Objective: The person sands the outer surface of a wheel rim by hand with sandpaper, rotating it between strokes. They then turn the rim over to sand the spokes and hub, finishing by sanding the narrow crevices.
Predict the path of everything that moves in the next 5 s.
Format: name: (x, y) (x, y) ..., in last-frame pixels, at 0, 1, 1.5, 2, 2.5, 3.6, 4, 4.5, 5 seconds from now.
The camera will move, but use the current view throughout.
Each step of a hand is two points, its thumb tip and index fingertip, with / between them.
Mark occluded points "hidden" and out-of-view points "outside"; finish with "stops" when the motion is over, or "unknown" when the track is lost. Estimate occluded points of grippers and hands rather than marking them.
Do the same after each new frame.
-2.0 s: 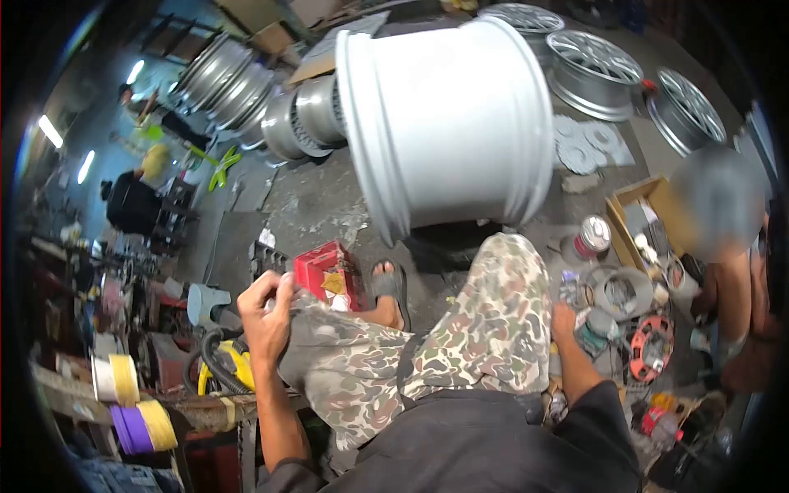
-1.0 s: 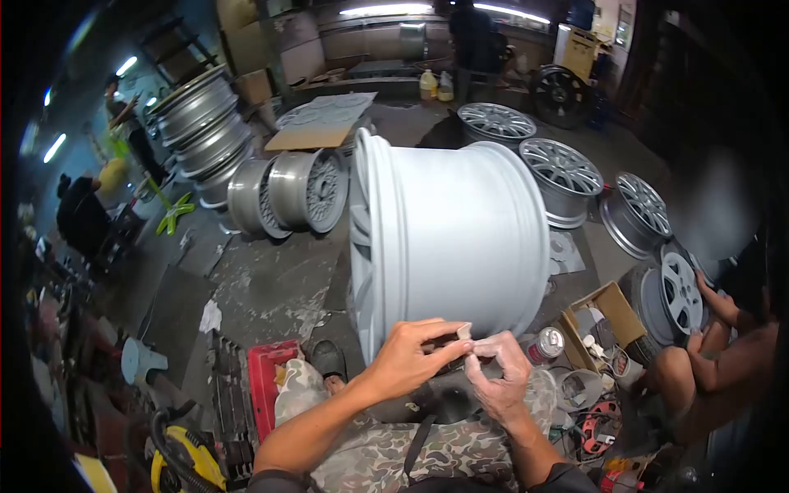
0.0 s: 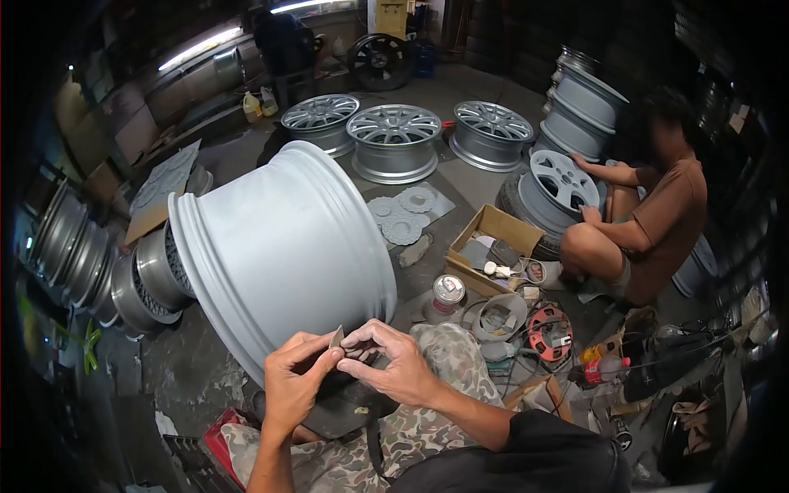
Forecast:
small folded piece of sandpaper: (339, 340) (344, 361) (343, 351) (280, 336) (237, 350) (226, 223) (228, 187) (273, 198) (301, 235)
left hand: (337, 354)/(335, 335) (333, 361)/(336, 357) (326, 352)/(329, 348) (261, 339)/(283, 339) (147, 373)/(170, 373) (200, 298)/(239, 278) (197, 299)/(248, 277) (196, 295)/(239, 270) (203, 296)/(241, 272)
right hand: (344, 361)/(351, 348) (338, 378)/(356, 366) (355, 348)/(363, 342) (309, 347)/(287, 332) (247, 363)/(235, 360) (209, 278)/(201, 256) (230, 189)/(240, 186) (284, 204)/(285, 203) (316, 247)/(308, 228)

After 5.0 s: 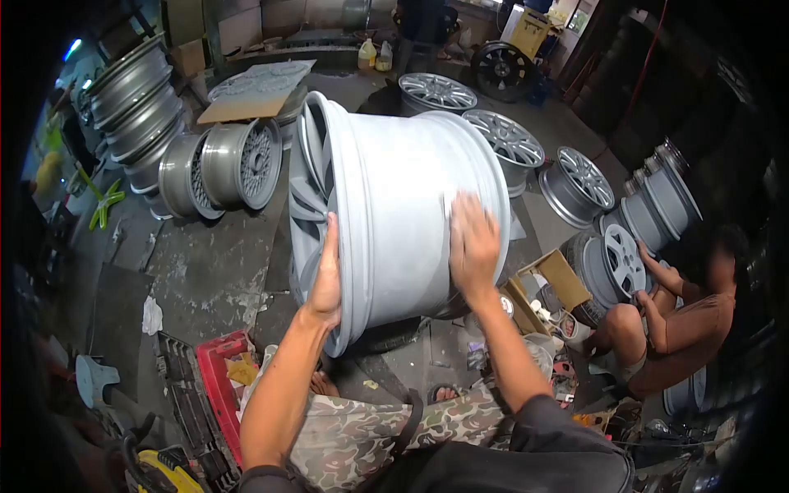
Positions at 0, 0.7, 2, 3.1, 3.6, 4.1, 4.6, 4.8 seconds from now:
large light gray primed wheel rim: (397, 219) (396, 217) (401, 220) (405, 217) (410, 220) (379, 223) (375, 222) (371, 225)
small folded piece of sandpaper: (448, 206) (458, 141) (444, 112) hidden (492, 307) (488, 190) (404, 173) (361, 130)
left hand: (332, 217)/(377, 211) (326, 210)/(371, 210) (330, 238)/(319, 254) (313, 232)/(321, 253) (319, 240)/(323, 255) (316, 263)/(328, 274) (310, 264)/(320, 270) (297, 262)/(290, 270)
right hand: (457, 224)/(456, 203) (470, 149)/(469, 137) (440, 112)/(444, 116) (508, 201)/(509, 185) (486, 304)/(487, 297) (489, 192)/(483, 199) (411, 194)/(414, 178) (356, 133)/(362, 134)

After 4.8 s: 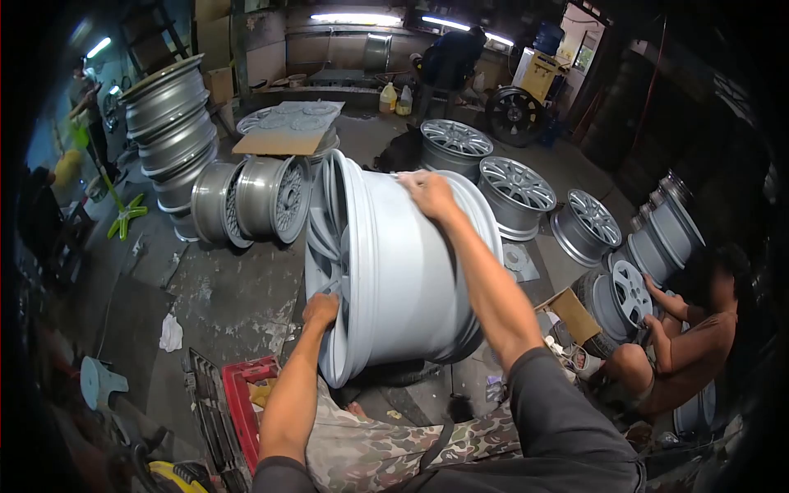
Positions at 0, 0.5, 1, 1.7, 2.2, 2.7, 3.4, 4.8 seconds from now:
small folded piece of sandpaper: (406, 179) (431, 190) (416, 215) (387, 263) (343, 153) (342, 313) (431, 253) (439, 181)
left hand: (335, 296)/(325, 303) (330, 235)/(340, 235) (334, 215)/(359, 218) (346, 223)/(361, 220) (341, 220)/(361, 225) (345, 222)/(361, 228) (339, 221)/(359, 228) (343, 226)/(350, 222)
right hand: (402, 181)/(405, 182) (436, 199)/(437, 198) (373, 258)/(370, 235) (388, 272)/(387, 257) (343, 157)/(345, 155) (358, 338)/(350, 330) (442, 271)/(436, 255) (439, 183)/(442, 185)

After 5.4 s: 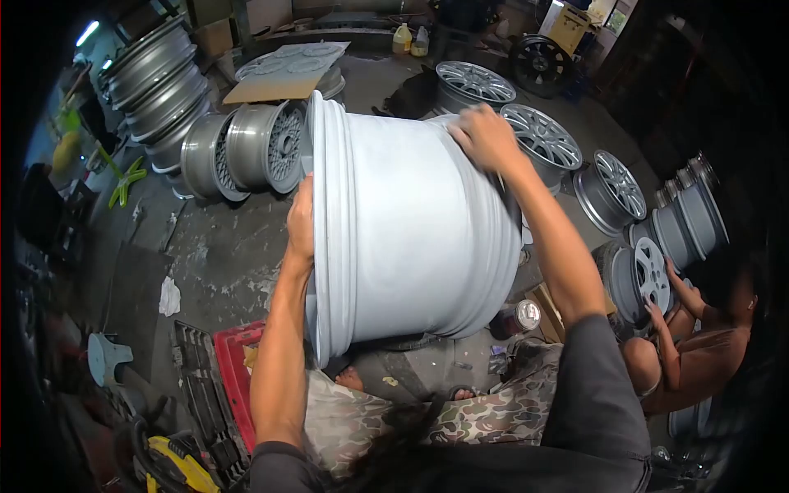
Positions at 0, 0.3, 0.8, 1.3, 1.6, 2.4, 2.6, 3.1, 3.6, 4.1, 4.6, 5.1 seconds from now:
large light gray primed wheel rim: (411, 226) (414, 229) (412, 232) (392, 231) (387, 227) (373, 227) (376, 224) (402, 227) (398, 229) (403, 238) (400, 233) (406, 247)
small folded piece of sandpaper: (454, 121) (482, 124) (523, 313) (482, 131) (479, 325) (468, 341) (469, 339) (530, 232) (457, 175) (429, 262) (394, 267) (444, 122)
left hand: (316, 186)/(327, 177) (329, 188)/(329, 173) (310, 188)/(332, 197) (309, 256)/(315, 254) (315, 260)/(312, 258) (314, 263)/(317, 269) (314, 265)/(320, 274) (342, 275)/(355, 292) (318, 233)/(316, 259) (312, 219)/(333, 221) (348, 254)/(363, 247) (351, 259)/(367, 265)
right hand: (453, 132)/(456, 126) (478, 136)/(480, 131) (519, 334)/(520, 315) (476, 136)/(477, 137) (472, 340)/(477, 321) (464, 330)/(458, 329) (463, 326)/(458, 324) (519, 227)/(510, 251) (460, 188)/(463, 174) (439, 279)/(436, 259) (400, 292)/(394, 267) (443, 134)/(446, 127)

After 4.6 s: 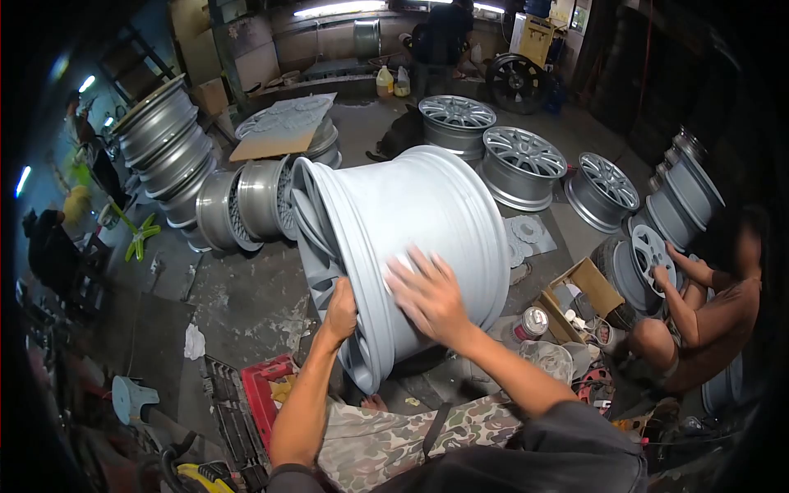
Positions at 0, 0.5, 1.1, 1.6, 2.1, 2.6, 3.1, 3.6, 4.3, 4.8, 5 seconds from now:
small folded piece of sandpaper: (391, 281) (421, 158) (492, 228) (418, 154) (422, 145) (484, 228) (425, 170) (388, 161) (344, 166) (335, 177) (331, 166)
left hand: (354, 279)/(368, 273) (356, 279)/(370, 284) (362, 284)/(374, 288) (362, 285)/(375, 284) (368, 288)/(376, 291) (365, 286)/(376, 290) (363, 289)/(376, 287) (366, 290)/(373, 284) (371, 294)/(374, 285) (369, 289)/(374, 285) (365, 288)/(369, 281)
right hand: (398, 301)/(391, 280) (422, 168)/(424, 161) (494, 243)/(490, 226) (416, 160)/(427, 158) (421, 152)/(423, 146) (490, 243)/(485, 225) (429, 179)/(425, 171) (391, 161)/(391, 162) (342, 167)/(346, 170) (337, 188)/(333, 180) (331, 168)/(334, 168)

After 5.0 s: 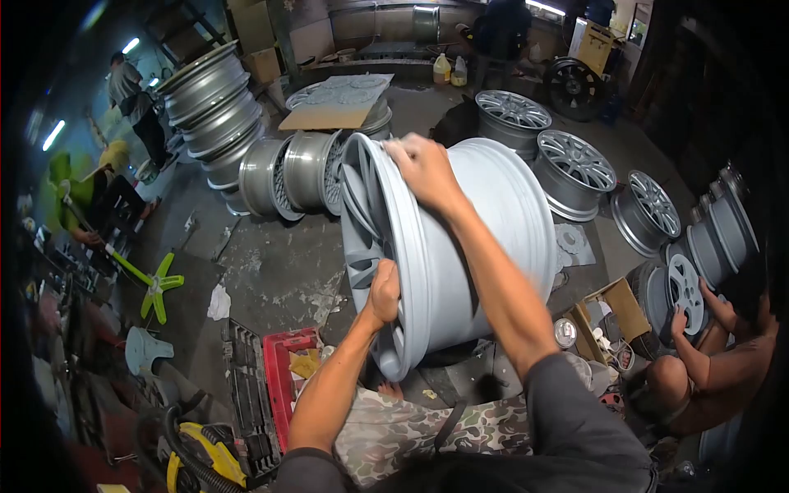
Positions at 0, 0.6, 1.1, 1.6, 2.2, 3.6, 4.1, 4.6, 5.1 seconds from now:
large light gray primed wheel rim: (446, 249) (447, 247) (444, 246) (440, 243) (446, 246) (449, 251) (453, 262) (450, 264) (449, 254)
small folded piece of sandpaper: (391, 145) (385, 135) (385, 141) (390, 229) (425, 303) (460, 165) (516, 321) (544, 217) (541, 299)
left hand: (410, 275)/(415, 268) (407, 274)/(411, 270) (417, 276)/(422, 272) (413, 282)/(414, 275) (415, 281)/(420, 273) (400, 260)/(416, 258) (401, 255)/(417, 266) (352, 236)/(352, 238) (381, 278)/(373, 296)
right hand: (391, 148)/(393, 148) (381, 135)/(383, 144) (381, 147)/(377, 144) (407, 252)/(400, 234) (430, 316)/(424, 304) (460, 172)/(465, 171) (522, 333)/(519, 318) (541, 226)/(542, 211) (535, 314)/(537, 298)

